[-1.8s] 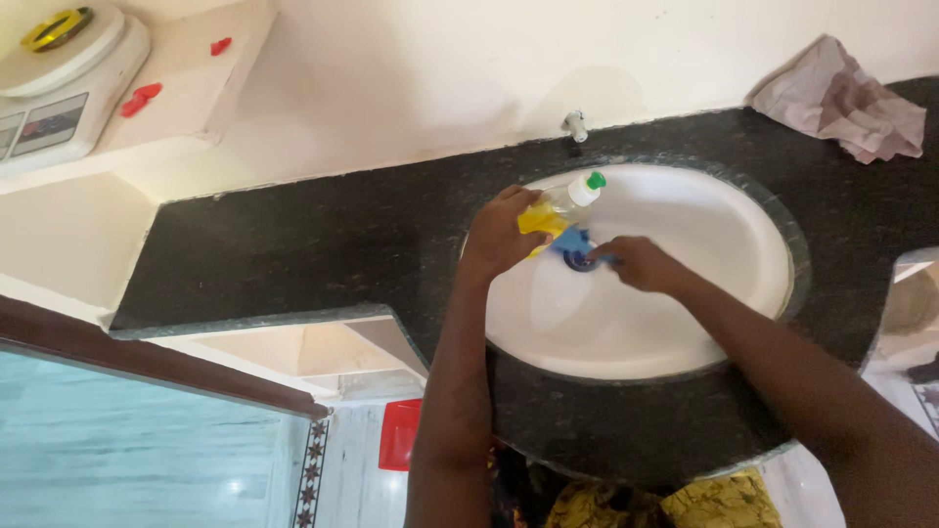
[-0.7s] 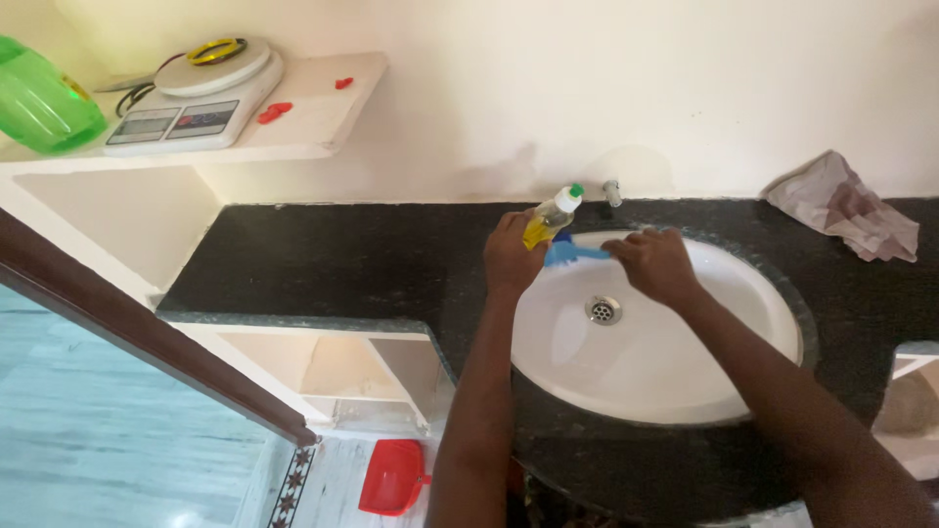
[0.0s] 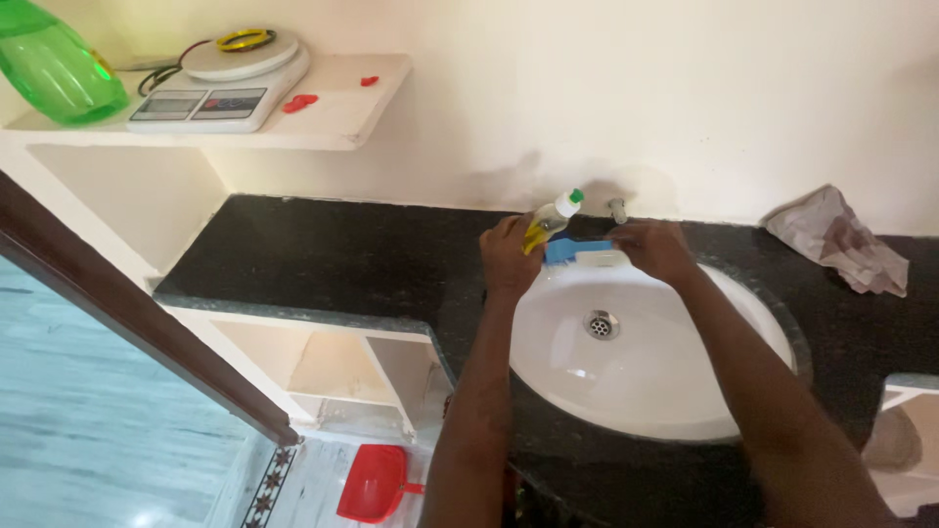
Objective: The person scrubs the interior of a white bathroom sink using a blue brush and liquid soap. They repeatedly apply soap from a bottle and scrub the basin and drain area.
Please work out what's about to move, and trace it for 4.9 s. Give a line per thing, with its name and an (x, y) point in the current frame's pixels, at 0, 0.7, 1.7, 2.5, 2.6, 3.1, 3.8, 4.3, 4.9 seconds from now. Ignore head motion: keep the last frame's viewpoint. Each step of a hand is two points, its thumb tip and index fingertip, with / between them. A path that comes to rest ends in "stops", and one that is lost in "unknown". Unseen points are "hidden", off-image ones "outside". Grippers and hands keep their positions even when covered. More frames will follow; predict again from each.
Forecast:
clear soap bottle with yellow liquid and green-white cap: (549, 223) (555, 236) (559, 239) (570, 260) (567, 258) (544, 238) (536, 230) (536, 227) (545, 230)
blue scrub brush: (575, 248) (700, 245) (760, 386) (666, 409) (634, 396) (635, 413) (546, 357) (550, 304) (567, 270)
left hand: (544, 248)/(533, 216) (552, 259)/(541, 222) (556, 263)/(544, 229) (565, 281)/(561, 247) (564, 279)/(559, 246) (545, 258)/(533, 230) (538, 252)/(523, 222) (534, 249)/(519, 219) (542, 253)/(528, 221)
right hand: (616, 248)/(612, 237) (740, 270)/(729, 246) (818, 385)/(802, 375) (694, 381)/(704, 374) (671, 370)/(679, 370) (671, 397)/(676, 401) (587, 361)/(590, 363) (576, 312)/(580, 309) (596, 272)/(601, 261)

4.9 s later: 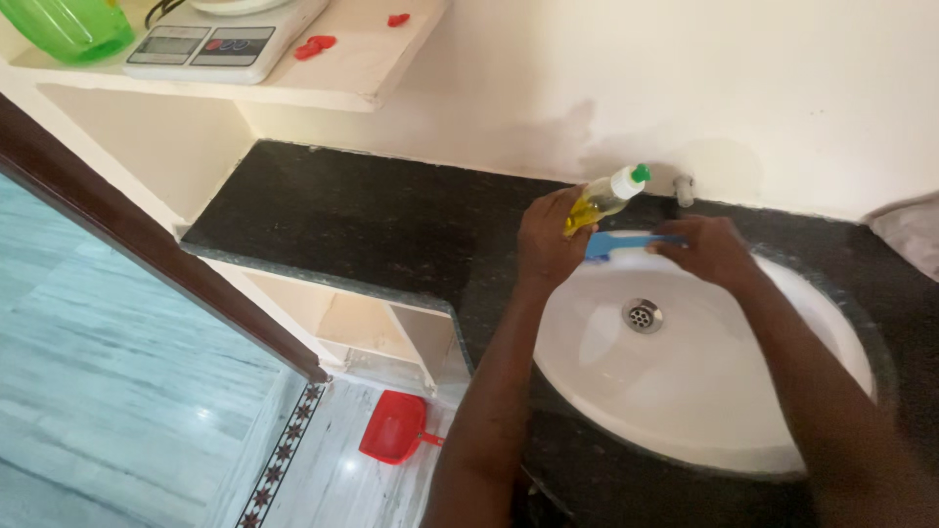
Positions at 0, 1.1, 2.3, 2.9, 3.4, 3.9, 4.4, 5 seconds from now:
clear soap bottle with yellow liquid and green-white cap: (602, 199) (601, 206) (610, 222) (615, 230) stops
blue scrub brush: (619, 242) (787, 272) (654, 295) (640, 366) (620, 291) (593, 309) (640, 295) (616, 305)
left hand: (593, 226)/(582, 186) (596, 236)/(583, 197) (610, 248)/(598, 210) (608, 259)/(602, 215) (610, 257)/(603, 213) stops
right hand: (654, 249)/(663, 236) (832, 294)/(864, 288) (687, 305)/(683, 294) (689, 345)/(667, 340) (662, 295)/(647, 287) (643, 309)/(625, 297) (678, 291)/(664, 283) (659, 308)/(643, 297)

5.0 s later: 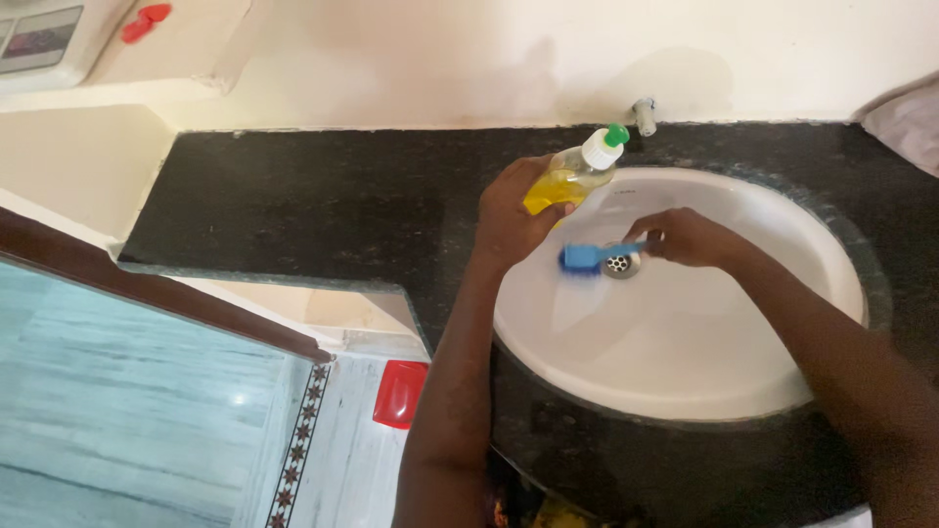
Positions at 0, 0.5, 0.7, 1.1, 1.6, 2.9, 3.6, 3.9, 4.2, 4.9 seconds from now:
clear soap bottle with yellow liquid and green-white cap: (572, 175) (570, 170) (570, 175) (581, 166) (588, 159) (572, 182) (575, 174) (580, 180) (576, 176) (562, 178)
blue scrub brush: (597, 254) (605, 235) (577, 269) (612, 239) (602, 265) (642, 305) (560, 260) (678, 226) (620, 223) (655, 231)
right hand: (645, 252)/(626, 242) (651, 237)/(633, 227) (631, 261)/(612, 251) (664, 244)/(654, 231) (656, 243)/(643, 236) (694, 271)/(666, 270) (625, 251)/(607, 240) (713, 224)/(697, 217) (672, 224)/(647, 214) (695, 230)/(681, 222)

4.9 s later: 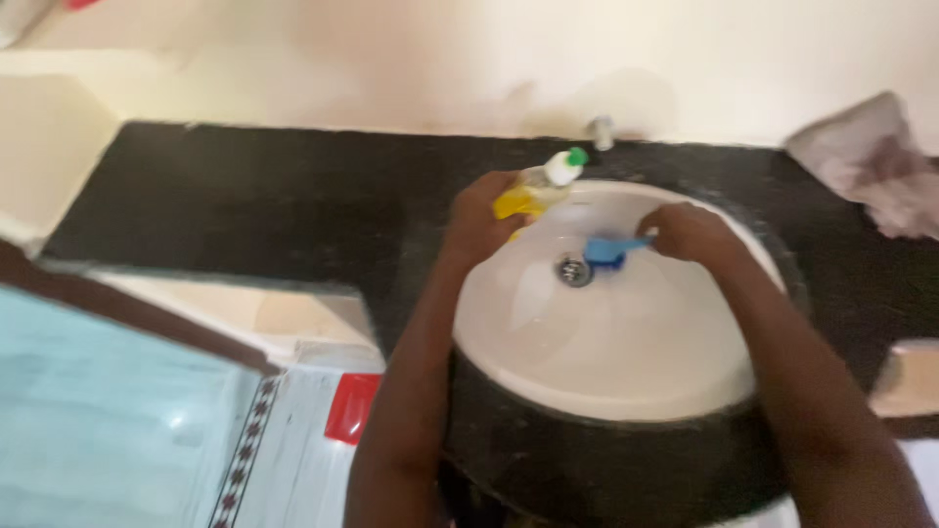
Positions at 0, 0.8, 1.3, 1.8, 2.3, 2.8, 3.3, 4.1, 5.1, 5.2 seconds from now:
clear soap bottle with yellow liquid and green-white cap: (534, 191) (533, 187) (531, 186) (538, 173) (540, 181) (532, 184) (533, 173) (522, 162) (496, 141) (500, 148)
blue scrub brush: (616, 246) (582, 257) (549, 273) (703, 194) (707, 197) (710, 197) (789, 259) (808, 305) (565, 201) (512, 238)
left hand: (531, 220)/(519, 174) (534, 215)/(521, 174) (525, 217)/(512, 175) (540, 202)/(519, 163) (540, 210)/(522, 169) (534, 207)/(515, 167) (535, 199)/(519, 162) (521, 191)/(505, 148) (490, 174)/(474, 130) (496, 174)/(480, 130)
right hand: (652, 246)/(639, 238) (620, 256)/(602, 245) (602, 263)/(582, 251) (737, 194)/(732, 184) (768, 200)/(764, 189) (772, 195)/(762, 180) (850, 304)/(836, 267) (854, 355)/(854, 329) (613, 217)/(600, 206) (562, 253)/(547, 236)

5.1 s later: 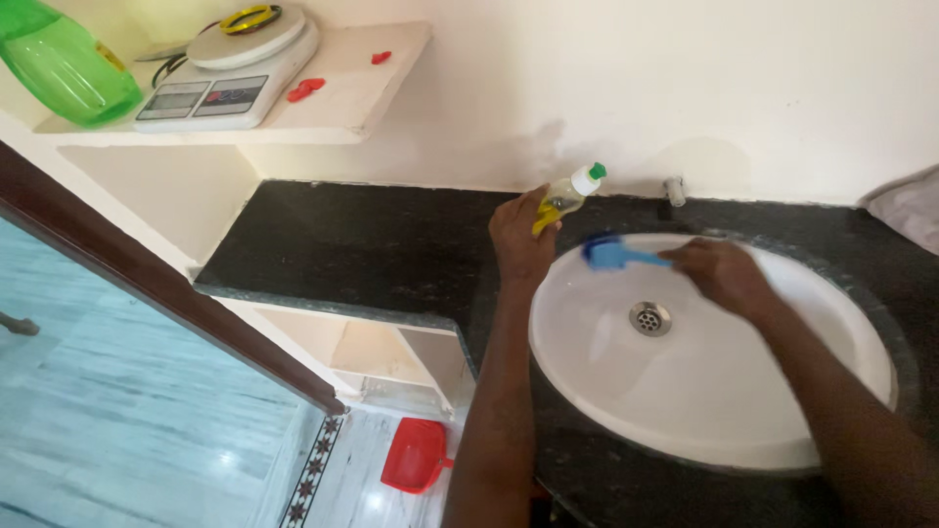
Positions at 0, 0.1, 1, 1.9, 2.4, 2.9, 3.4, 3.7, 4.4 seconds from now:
clear soap bottle with yellow liquid and green-white cap: (563, 199) (567, 206) (569, 208) (572, 210) (583, 212) stops
blue scrub brush: (622, 255) (572, 286) (588, 285) (589, 348) (599, 307) (633, 306) (652, 264) (687, 264) (634, 288)
left hand: (557, 227)/(545, 190) (561, 228)/(551, 190) (564, 230)/(554, 192) (568, 233)/(558, 193) (574, 237)/(569, 198) stops
right hand: (669, 271)/(656, 261) (619, 303)/(605, 286) (633, 301)/(622, 286) (638, 342)/(623, 337) (642, 311)/(629, 301) (673, 311)/(653, 300) (699, 268)/(687, 261) (739, 271)/(728, 266) (685, 295)/(671, 290)

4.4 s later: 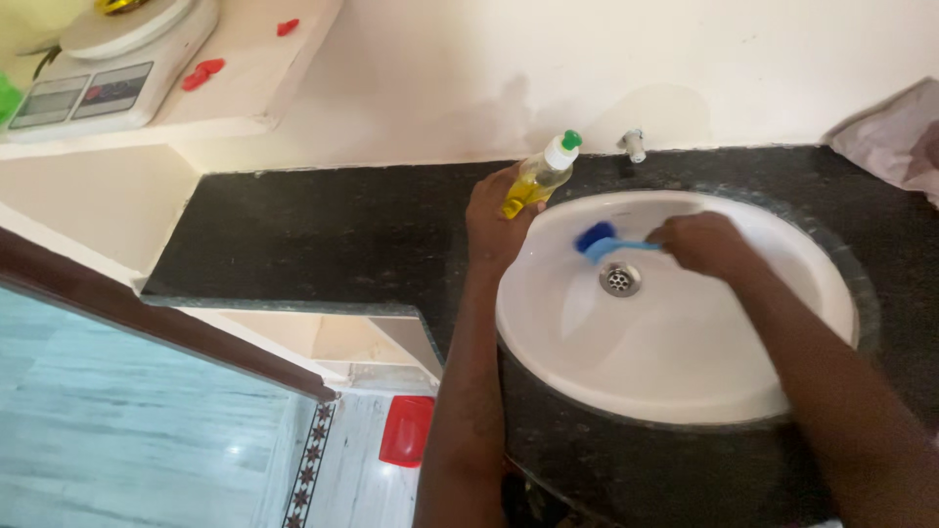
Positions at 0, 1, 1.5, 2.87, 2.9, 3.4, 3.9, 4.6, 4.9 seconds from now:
blue scrub brush: (613, 245) (582, 326) (582, 357) (605, 332) (603, 311) (597, 322) (593, 265) (640, 249) (710, 259)
right hand: (667, 247)/(652, 242) (630, 306)/(609, 306) (626, 334)/(605, 332) (653, 306)/(631, 300) (652, 302)/(632, 295) (643, 307)/(621, 299) (634, 273)/(616, 262) (675, 254)/(663, 245) (746, 253)/(731, 246)

